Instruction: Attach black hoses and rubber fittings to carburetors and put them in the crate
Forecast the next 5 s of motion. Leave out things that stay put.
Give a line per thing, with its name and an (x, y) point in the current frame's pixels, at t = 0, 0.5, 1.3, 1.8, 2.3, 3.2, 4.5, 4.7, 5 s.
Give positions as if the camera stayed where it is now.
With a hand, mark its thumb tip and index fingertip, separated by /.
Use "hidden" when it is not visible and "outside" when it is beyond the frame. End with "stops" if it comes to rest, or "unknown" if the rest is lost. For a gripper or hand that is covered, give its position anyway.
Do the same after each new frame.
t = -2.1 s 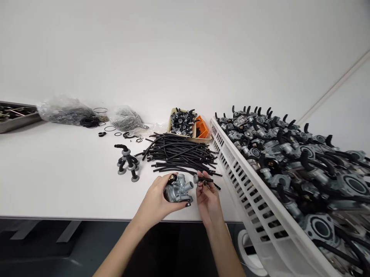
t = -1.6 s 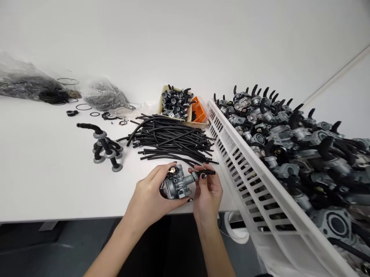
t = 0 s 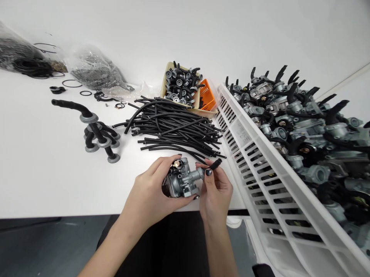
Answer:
right hand: (206, 167)/(205, 160) (204, 168)/(199, 168) (201, 172)/(197, 162) (199, 172)/(197, 165) (198, 171)/(197, 167) (198, 171)/(192, 161) (200, 177)/(191, 167) (199, 174)/(194, 158) (195, 172)/(193, 162)

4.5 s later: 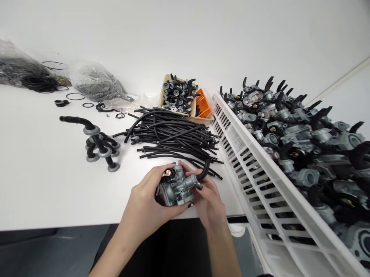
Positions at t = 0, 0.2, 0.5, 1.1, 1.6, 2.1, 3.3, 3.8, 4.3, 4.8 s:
right hand: (196, 184)/(188, 174) (195, 180)/(190, 165) (192, 179)/(189, 169) (197, 180)/(190, 173) (195, 182)/(192, 170) (191, 181)/(194, 176) (196, 180)/(191, 170) (191, 181)/(192, 173) stops

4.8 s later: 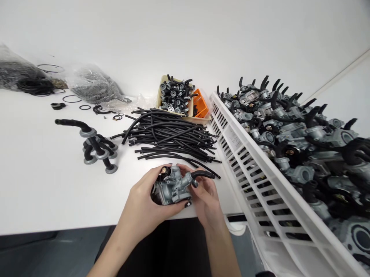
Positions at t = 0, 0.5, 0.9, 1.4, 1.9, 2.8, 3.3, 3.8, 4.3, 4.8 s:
grey metal carburetor: (171, 186) (172, 187) (173, 188) (171, 187) (171, 186) (173, 188) (172, 187) (171, 187) (167, 191) (160, 192)
black rubber elbow fitting with metal cap: (199, 174) (199, 175) (200, 177) (199, 172) (197, 171) (200, 176) (199, 174) (199, 174) (197, 174) (187, 166)
left hand: (182, 195)/(173, 170) (181, 197)/(172, 169) (182, 199)/(174, 170) (181, 196)/(173, 170) (182, 196)/(173, 170) (183, 197)/(175, 170) (182, 196)/(173, 171) (182, 197)/(172, 171) (175, 199)/(170, 171) (164, 196)/(165, 169)
right hand: (193, 182)/(189, 175) (188, 183)/(185, 172) (187, 183)/(185, 175) (196, 182)/(189, 176) (190, 181)/(186, 173) (194, 180)/(186, 176) (193, 183)/(186, 174) (190, 183)/(186, 174) (194, 172)/(190, 173) (182, 166)/(176, 163)

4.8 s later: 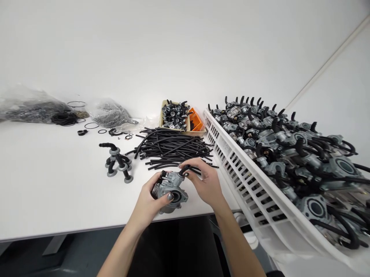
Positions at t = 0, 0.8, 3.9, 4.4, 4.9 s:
grey metal carburetor: (170, 191) (164, 186) hidden hidden hidden
black rubber elbow fitting with metal cap: (188, 168) (168, 159) hidden hidden hidden
left hand: (174, 192)/(172, 174) (157, 178)/(162, 171) unknown
right hand: (185, 169)/(181, 167) (195, 171)/(190, 167) (369, 179)/(360, 156) outside unknown

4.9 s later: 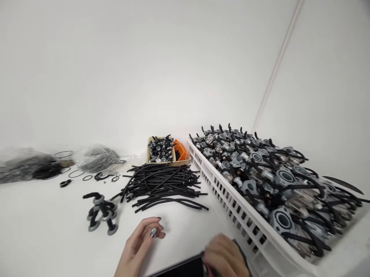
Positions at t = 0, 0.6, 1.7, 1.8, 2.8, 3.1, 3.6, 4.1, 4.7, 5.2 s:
black rubber elbow fitting with metal cap: hidden hidden hidden hidden (187, 190) (186, 209) (189, 212) (191, 214) (188, 216) (188, 216)
black rubber elbow fitting with metal cap: hidden hidden hidden hidden hidden hidden hidden (160, 218) (154, 222) (148, 225)
left hand: (154, 228)/(159, 225) (167, 147)/(164, 142) (162, 146)/(160, 142) (162, 146)/(160, 142) (187, 182)/(184, 183) (187, 204)/(185, 202) (167, 219)/(174, 198) (161, 220)/(167, 201) (159, 220)/(166, 210) (167, 153)/(167, 149)

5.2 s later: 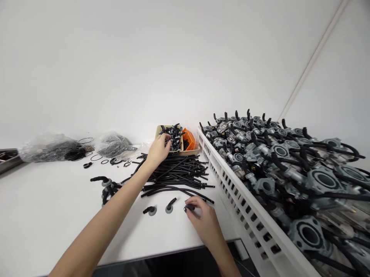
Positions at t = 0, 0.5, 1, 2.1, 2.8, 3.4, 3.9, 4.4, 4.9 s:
black rubber elbow fitting with metal cap: (190, 207) (191, 206) (192, 206) (194, 208) (194, 203) (192, 204) (200, 199) stops
black rubber elbow fitting with metal cap: hidden (166, 128) (165, 186) (170, 209) (181, 207) (180, 208) (184, 201) stops
left hand: (171, 142)/(171, 138) (171, 127)/(169, 125) (172, 187)/(173, 183) (177, 204)/(177, 204) (182, 207)/(189, 204) (185, 209)/(189, 202) (182, 206)/(184, 204) stops
right hand: (190, 209)/(186, 204) (190, 207)/(186, 204) (191, 208)/(185, 203) (196, 210)/(196, 207) (197, 206)/(198, 201) (194, 207)/(193, 201) (204, 199)/(205, 195) (206, 199)/(209, 197) (207, 200)/(209, 196)

